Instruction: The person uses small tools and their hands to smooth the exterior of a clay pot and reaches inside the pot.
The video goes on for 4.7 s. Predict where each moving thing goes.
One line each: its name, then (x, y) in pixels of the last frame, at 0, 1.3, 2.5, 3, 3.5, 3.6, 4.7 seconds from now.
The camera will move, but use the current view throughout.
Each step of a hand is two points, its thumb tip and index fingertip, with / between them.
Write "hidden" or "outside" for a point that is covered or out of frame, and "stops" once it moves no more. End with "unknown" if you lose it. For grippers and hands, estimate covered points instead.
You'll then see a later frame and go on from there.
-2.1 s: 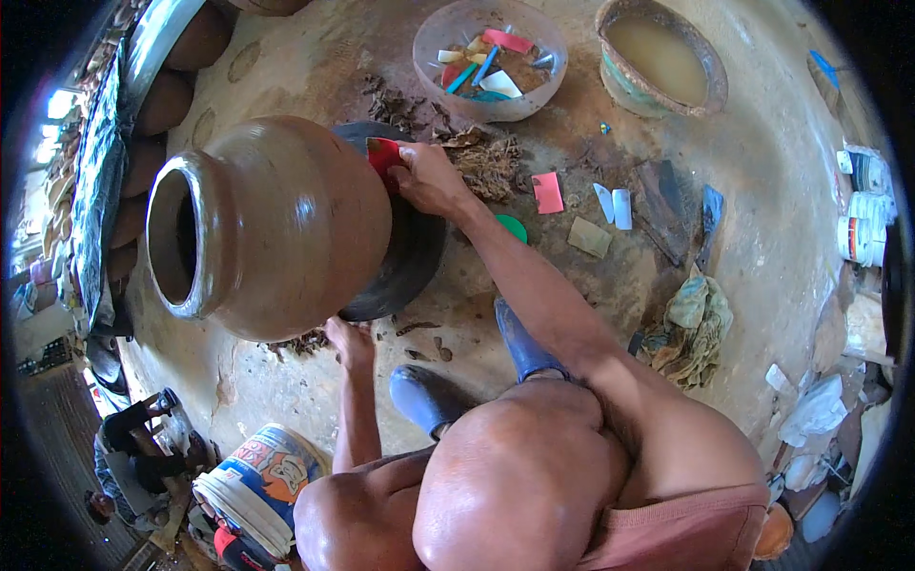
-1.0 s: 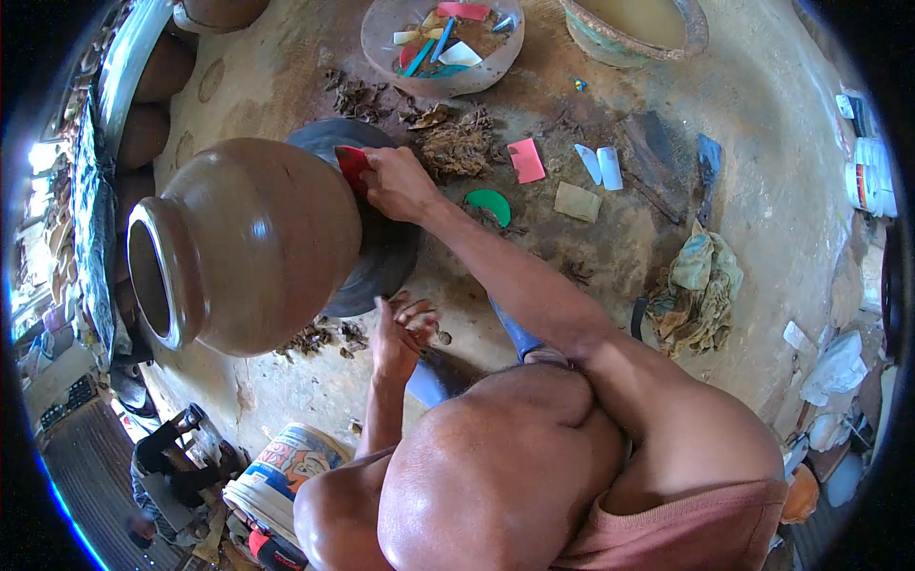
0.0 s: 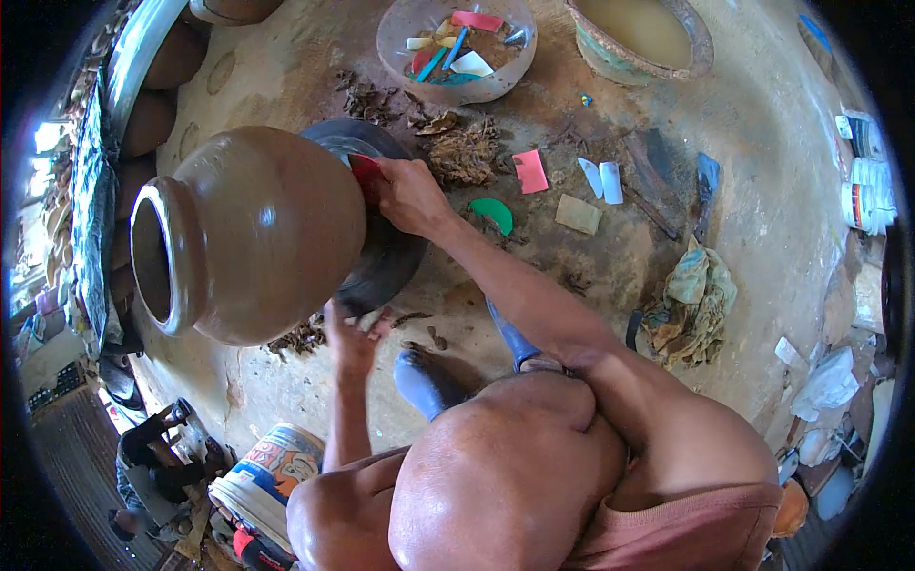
red plastic scraper: (365, 173) (356, 188) (356, 191) (359, 179) (351, 187) (331, 197) (331, 187)
left hand: (327, 298)/(353, 292) (321, 302)/(344, 297) (385, 299)/(416, 300) (348, 295)/(381, 287) (335, 301)/(362, 291) (282, 309)/(297, 295) (358, 307)/(387, 300)
right hand: (381, 190)/(375, 178) (368, 205)/(362, 193) (379, 205)/(366, 195) (385, 191)/(372, 183) (375, 203)/(364, 191) (350, 212)/(343, 201) (358, 209)/(350, 195)

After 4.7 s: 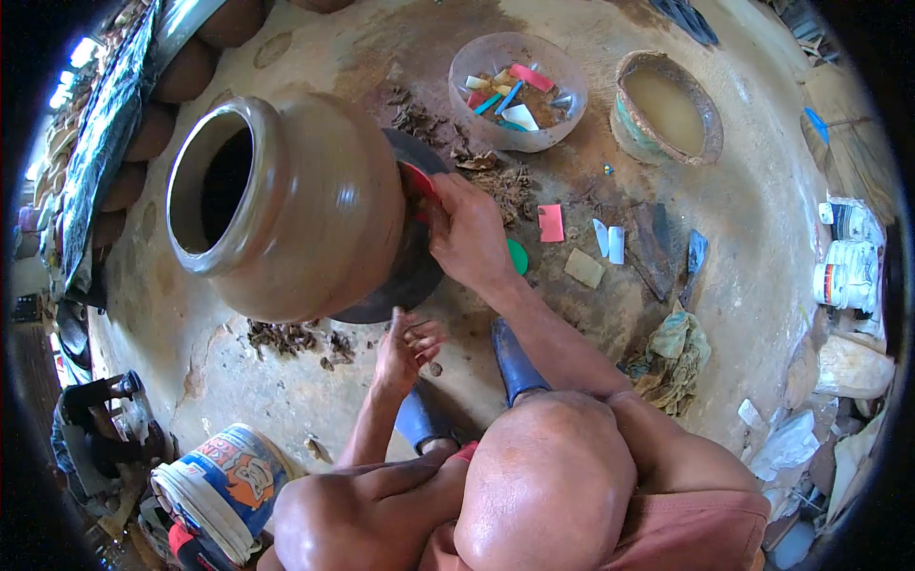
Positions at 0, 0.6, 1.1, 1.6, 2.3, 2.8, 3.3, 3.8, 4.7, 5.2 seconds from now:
brown clay pot: (286, 206) (289, 200) (295, 203) (291, 197) (312, 194) (290, 198) (285, 207) (283, 207) (296, 197) (295, 195)
black pottery wheel: (410, 261) (409, 260) (415, 262) (409, 259) (430, 262) (409, 264) (421, 195) (413, 257) (421, 260) (410, 271)
red plastic scraper: (416, 181) (412, 172) (417, 169) (407, 166) (431, 164) (404, 175) (392, 226) (391, 125) (394, 155) (383, 161)
left hand: (375, 311)/(400, 313) (304, 292)/(328, 288) (308, 285)/(314, 273) (319, 294)/(331, 294) (338, 291)/(362, 291) (315, 298)/(330, 295) (313, 281)/(310, 269) (293, 281)/(295, 278) (295, 285)/(308, 276) (281, 285)/(295, 274)
right hand: (435, 209)/(431, 194) (430, 203)/(426, 186) (440, 198)/(436, 184) (431, 201)/(424, 181) (456, 195)/(448, 180) (434, 204)/(422, 188) (428, 250)/(415, 230) (419, 150)/(397, 118) (424, 171)/(402, 144) (416, 185)/(388, 155)

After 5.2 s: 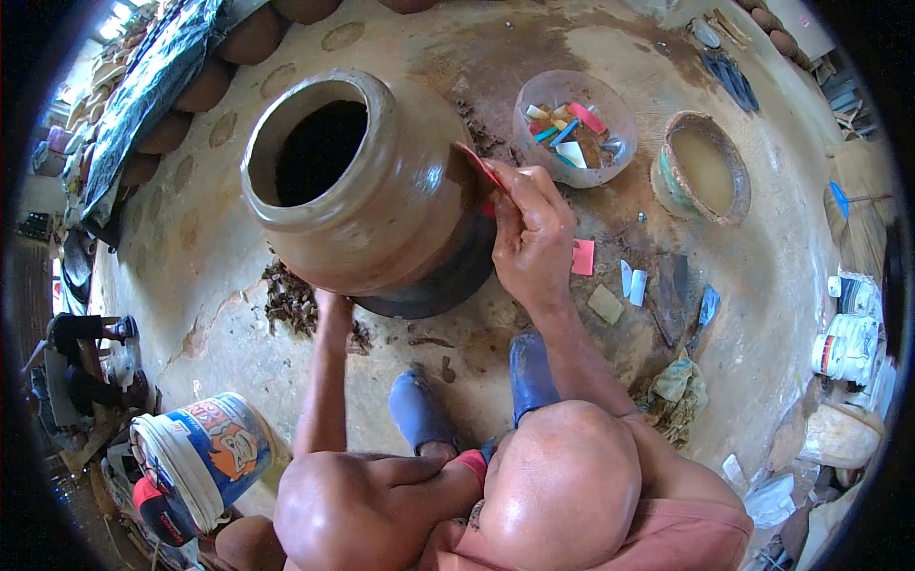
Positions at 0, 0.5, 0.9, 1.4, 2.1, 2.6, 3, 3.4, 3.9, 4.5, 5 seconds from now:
brown clay pot: (362, 181) (386, 183) (382, 185) (385, 183) (400, 182) (396, 181) (405, 184) (387, 182) (383, 182) (398, 180) (390, 186)
black pottery wheel: (455, 278) (468, 278) (470, 281) (470, 282) (489, 281) (481, 286) (486, 287) (470, 286) (468, 290) (481, 289) (477, 288)
red plastic scraper: (482, 170) (495, 176) (486, 168) (479, 164) (490, 172) (478, 177) (479, 183) (453, 179) (445, 186) (470, 194) (482, 210)
left hand: (330, 263)/(344, 256) (355, 265)/(362, 261) (342, 265)/(354, 266) (344, 265)/(357, 259) (435, 301)/(448, 308) (460, 311)/(483, 327) (404, 289)/(427, 294) (362, 273)/(375, 272) (376, 282)/(382, 279) (440, 306)/(466, 319) (424, 305)/(444, 310)
right hand: (503, 198)/(489, 166) (516, 205)/(502, 169) (513, 203)/(493, 155) (511, 200)/(486, 151) (527, 208)/(497, 159) (515, 214)/(482, 165) (515, 213)/(484, 166) (492, 209)/(459, 167) (494, 217)/(450, 176) (506, 228)/(468, 185) (510, 240)/(478, 195)

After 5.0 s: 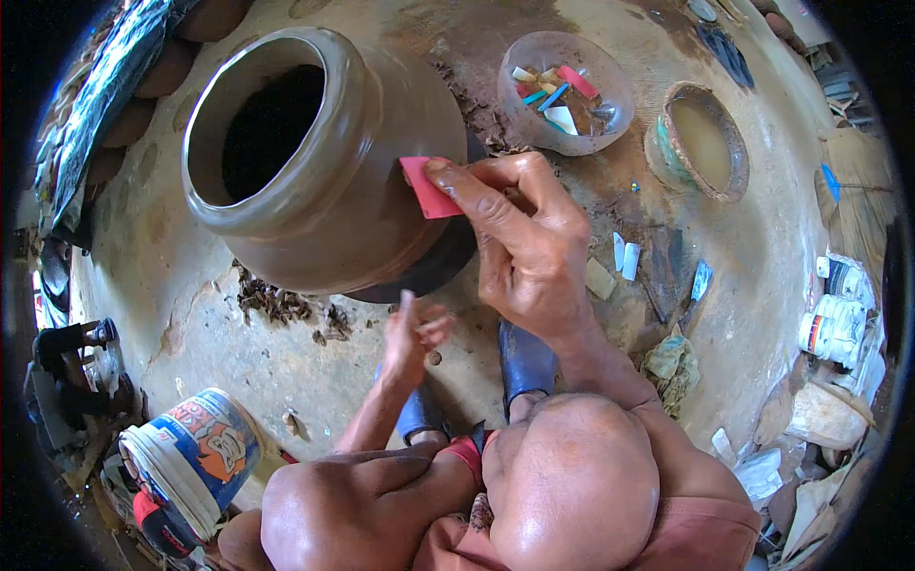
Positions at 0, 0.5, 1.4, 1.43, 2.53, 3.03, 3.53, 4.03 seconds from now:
brown clay pot: (326, 161) (316, 158) (293, 168) (301, 167) (260, 178) (263, 179) (278, 175) (294, 171)
black pottery wheel: (432, 266) (426, 267) (439, 179) (445, 179) (418, 191) (406, 221) (423, 215) (441, 216)
red plastic scraper: (430, 188) (426, 212) (445, 215) (458, 212) (428, 228) (503, 188) (507, 188) (531, 181)
left hand: (375, 291)/(398, 292) (381, 284)/(404, 289) (356, 289)/(377, 291) (343, 285)/(365, 285) (302, 274)/(314, 269) (303, 267)/(309, 260) (305, 279)/(314, 272) (312, 279)/(318, 273)
right hand: (469, 222)/(424, 171) (470, 237)/(434, 191) (453, 243)/(443, 204) (457, 239)/(447, 200) (441, 253)/(430, 216) (514, 212)/(514, 187) (518, 210)/(517, 205) (545, 192)/(544, 183)

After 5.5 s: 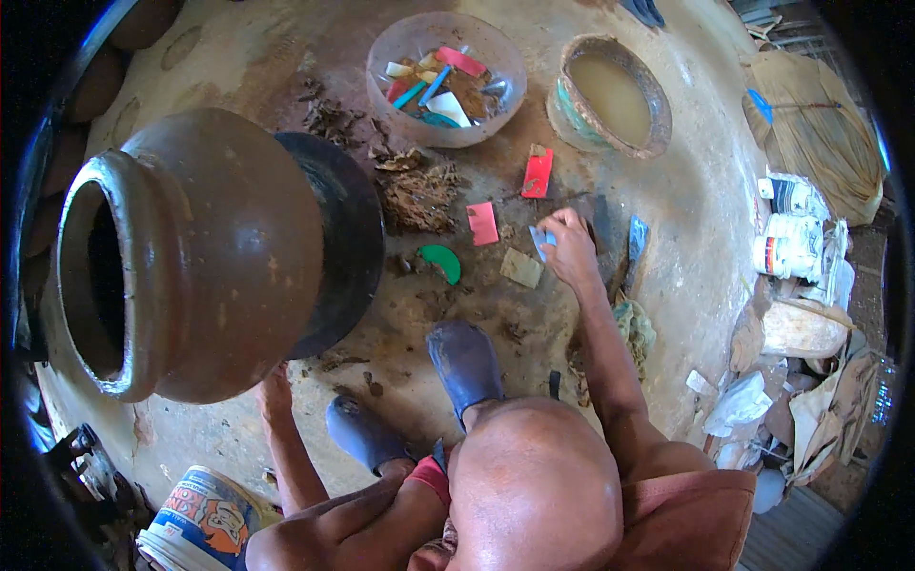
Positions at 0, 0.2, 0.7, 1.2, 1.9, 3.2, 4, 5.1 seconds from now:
brown clay pot: (192, 257) (199, 265) (228, 272) (250, 244) (257, 220) (248, 208) (238, 218) (208, 226)
black pottery wheel: (349, 250) (354, 248) (386, 232) (405, 228) (390, 286) (373, 299) (373, 295) (339, 321)
small pale blue scraper: (539, 241) (539, 231) (507, 139) (462, 39) (192, 162) hidden hidden hidden
left hand: (271, 354)/(270, 347) (279, 364)/(274, 354) (271, 360)/(271, 347) (247, 345)/(250, 330) (310, 342)/(317, 331) (306, 337)/(325, 333) (284, 333)/(303, 327) (238, 327)/(244, 309)
right hand: (549, 242)/(547, 230) (543, 225)/(547, 219) (476, 81)/(476, 80) (469, 42)/(471, 40) (293, 125)/(243, 128) (302, 179)/(224, 179) (269, 207)/(194, 227) (282, 310)/(227, 296)

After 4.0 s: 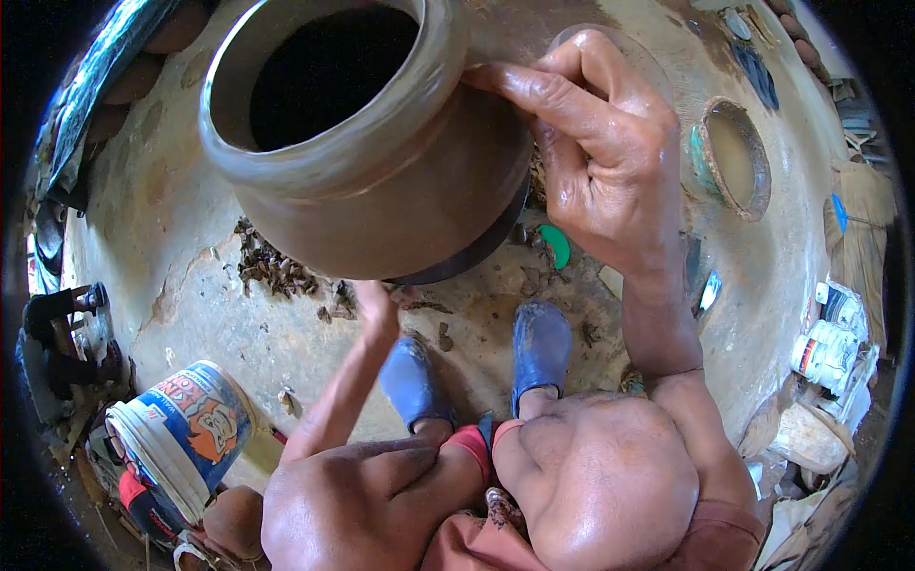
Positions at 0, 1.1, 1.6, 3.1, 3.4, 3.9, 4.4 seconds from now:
brown clay pot: (365, 131) (328, 128) (349, 124) (330, 130) (350, 131) (357, 132) (393, 118)
black pottery wheel: (472, 253) (425, 267) (475, 233) (446, 250) (467, 250) (469, 254) (444, 259)
small pale blue scraper: hidden hidden (526, 45) (501, 152) (515, 164) (534, 156) (513, 116)
left hand: (371, 256)/(386, 260) (322, 235)/(331, 222) (309, 216)/(315, 199) (322, 239)/(327, 235) (411, 267)/(432, 275) (415, 269)/(438, 276) (327, 222)/(329, 216)
right hand: (546, 99)/(483, 67) (500, 194)/(473, 147) (561, 72)/(549, 44) (525, 178)/(525, 155) (533, 187)/(533, 164) (545, 185)/(543, 162) (541, 151)/(527, 115)

